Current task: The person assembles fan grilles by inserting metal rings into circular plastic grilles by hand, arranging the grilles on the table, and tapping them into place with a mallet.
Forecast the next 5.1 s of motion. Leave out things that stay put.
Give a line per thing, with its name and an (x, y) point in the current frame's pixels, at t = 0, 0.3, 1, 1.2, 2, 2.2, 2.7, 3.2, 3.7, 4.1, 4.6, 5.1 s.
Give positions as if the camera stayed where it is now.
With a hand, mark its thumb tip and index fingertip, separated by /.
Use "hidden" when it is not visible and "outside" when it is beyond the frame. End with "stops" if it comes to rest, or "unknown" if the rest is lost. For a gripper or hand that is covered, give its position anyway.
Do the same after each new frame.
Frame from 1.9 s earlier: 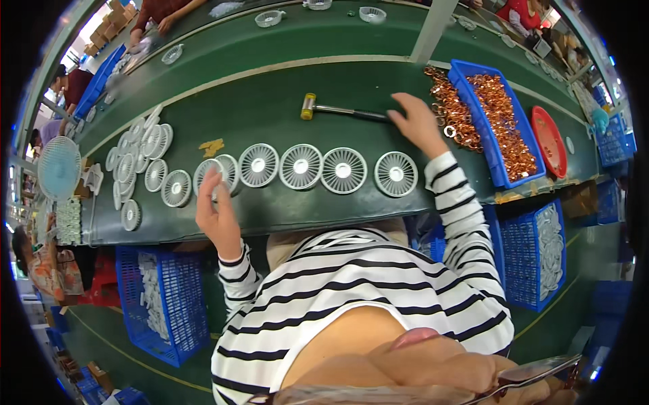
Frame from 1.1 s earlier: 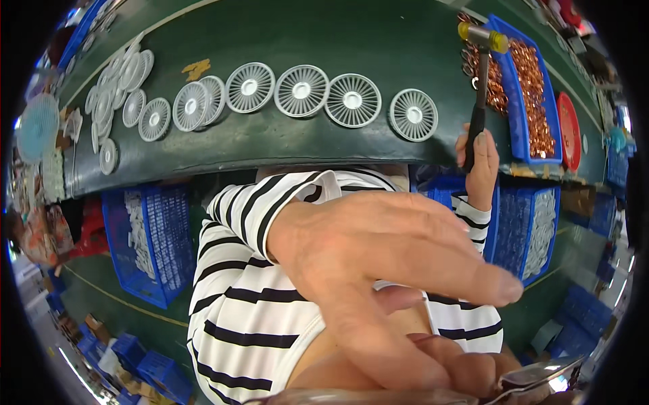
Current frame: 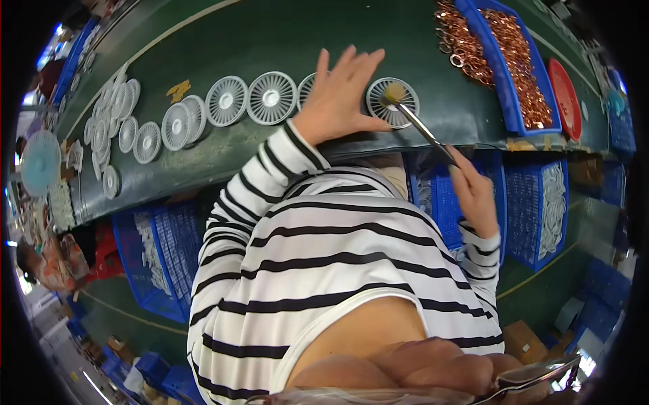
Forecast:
yellow-headed mallet: (420, 126) (429, 122) (384, 105) (391, 80) (338, 100) (319, 102) (354, 73) (295, 102) (316, 79) (320, 108) (314, 108) (288, 80)
white round fan grille: (392, 102) (391, 67) (383, 48) stops
white round fan grille: (318, 95) (335, 95) (353, 86) stops
white round fan grille: (272, 98) (272, 98) (271, 97) (278, 98) (287, 95) (287, 93) (318, 37) stops
white round fan grille: (226, 101) (226, 101) (226, 101) (226, 101) (226, 101) (226, 101) (251, 103) (259, 101) (286, 56) (280, 39) stops
white round fan grille: (176, 127) (176, 127) (176, 127) (176, 127) (176, 127) (176, 127) (176, 127) (176, 127) (230, 110) (256, 112) (251, 77) (251, 77)
white round fan grille: (193, 119) (193, 119) (193, 119) (193, 119) (193, 119) (193, 119) (193, 119) (193, 119) (193, 119) (193, 119) (193, 119) (219, 119)
left hand: (381, 122)/(375, 52) (340, 121)/(335, 55) (295, 117)/(275, 50) (294, 118)/(272, 55) (305, 112)/(269, 50) (302, 112)/(265, 50) (267, 117)/(230, 64) (273, 119)/(222, 66) (256, 127)/(216, 91) (286, 124)/(236, 81) (238, 121)/(188, 99) (243, 128)/(193, 97)
right hand: (454, 171)/(452, 150) (463, 173)/(459, 150) (427, 145)/(423, 123) (428, 140)/(420, 113) (394, 139)/(384, 117) (379, 130)/(368, 108) (393, 130)/(380, 108) (348, 128)/(337, 109) (363, 109)/(356, 95) (372, 137)/(360, 117) (363, 134)/(350, 121) (330, 116)/(317, 99)

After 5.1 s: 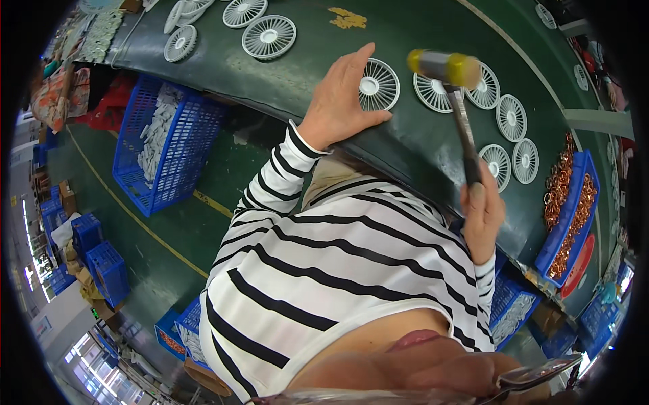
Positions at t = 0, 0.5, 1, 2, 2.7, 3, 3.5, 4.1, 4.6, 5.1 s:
yellow-headed mallet: (461, 122) (408, 117) (422, 100) (478, 173) (513, 20) (529, 28) (490, 42) (512, 116) (508, 131) (508, 131)
white round fan grille: (525, 161) (525, 161) (525, 161) (525, 161) (537, 43) (526, 23) (526, 23) (526, 23) hidden hidden
white round fan grille: (494, 168) (494, 168) (494, 168) (494, 168) (493, 29) (489, 18) (489, 18) (489, 18) hidden hidden
white round fan grille: (511, 118) (511, 118) (511, 118) (511, 118) (512, 22) outside outside outside hidden hidden
white round fan grille: (482, 85) (482, 85) (482, 85) (482, 85) outside outside outside outside hidden hidden
white round fan grille: (436, 89) (436, 89) (436, 89) (436, 89) outside outside outside outside hidden hidden
white round fan grille: (372, 86) (369, 87) (392, 47) (394, 47) outside outside outside outside hidden hidden
white round fan grille: (269, 36) (269, 36) (326, 66) (367, 89) outside outside outside outside hidden hidden
white round fan grille: hidden hidden hidden hidden hidden hidden hidden (346, 48) (325, 62) (347, 83)
white round fan grille: hidden hidden hidden hidden hidden hidden hidden (416, 61) (403, 64) (405, 64)
white round fan grille: hidden hidden hidden hidden outside outside outside (400, 13) (409, 22) (409, 22)
left hand: (384, 113)/(370, 45) (361, 91)/(341, 38) (340, 85)/(313, 34) (377, 119)/(362, 55) (473, 7)/outside outside outside (422, 72)/(425, 41) (394, 80)/(411, 47) (385, 44)/(373, 19)
right hand: (470, 181)/(468, 157) (444, 162)/(441, 145) (456, 159)/(452, 141) (476, 204)/(490, 205) (511, 47)/(522, 50) (527, 56)/(536, 61) (506, 83)/(516, 80) (512, 150)/(524, 149) (540, 173)/(543, 178) (546, 175)/(545, 179)

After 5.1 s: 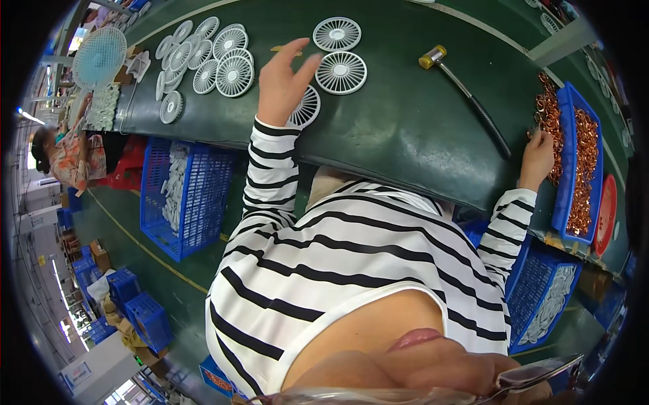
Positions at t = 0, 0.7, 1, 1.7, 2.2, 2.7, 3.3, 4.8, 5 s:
white round fan grille: (300, 105) (298, 115) (427, 122) (442, 134) (457, 145) stops
white round fan grille: (341, 72) (341, 72) (341, 72) (341, 72) (341, 72) (344, 72) (361, 95) (435, 153) (428, 130)
copper metal ring: (531, 134) (528, 123) (472, 140) (445, 138) (453, 151) hidden hidden hidden hidden
copper metal ring: hidden hidden hidden hidden hidden (532, 151) (488, 146) (430, 156) (422, 132)
left hand: (318, 62)/(305, 45) (302, 96)/(289, 102) (399, 103)/(405, 110) (435, 130)/(434, 108) (445, 160)/(463, 137) (367, 87)/(341, 52) (381, 111)/(352, 69) (427, 151)/(428, 126) (421, 135)/(424, 109)
right hand: (535, 127)/(537, 133) (523, 128)/(528, 125) (463, 150)/(474, 149) (442, 141)/(456, 128) (498, 149)/(503, 135) (525, 151)/(527, 152) (477, 152)/(486, 152) (457, 155)/(456, 132) (516, 137)/(526, 128)

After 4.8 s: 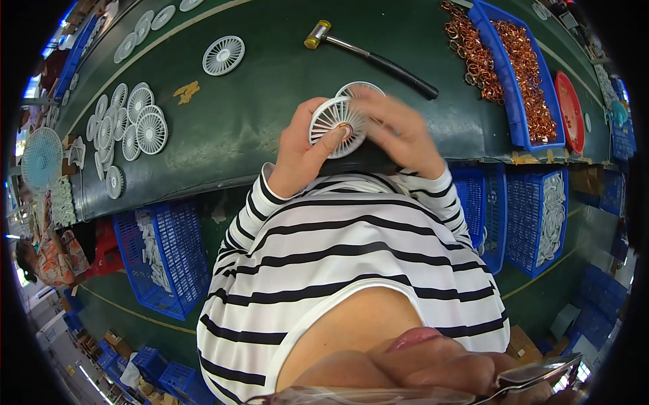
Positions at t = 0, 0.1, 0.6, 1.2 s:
white round fan grille: (338, 128) (318, 110) (308, 107) (308, 107)
white round fan grille: (223, 55) (223, 55) (226, 51) (319, 78)
copper metal ring: (344, 132) (325, 113) hidden hidden
left hand: (338, 129)/(331, 103) (327, 116)/(315, 90) (269, 57)/(244, 30) (303, 76)/(299, 75)
right hand: (372, 118)/(362, 97) (435, 73)/(444, 60) (464, 72)/(472, 79) (395, 105)/(402, 98)

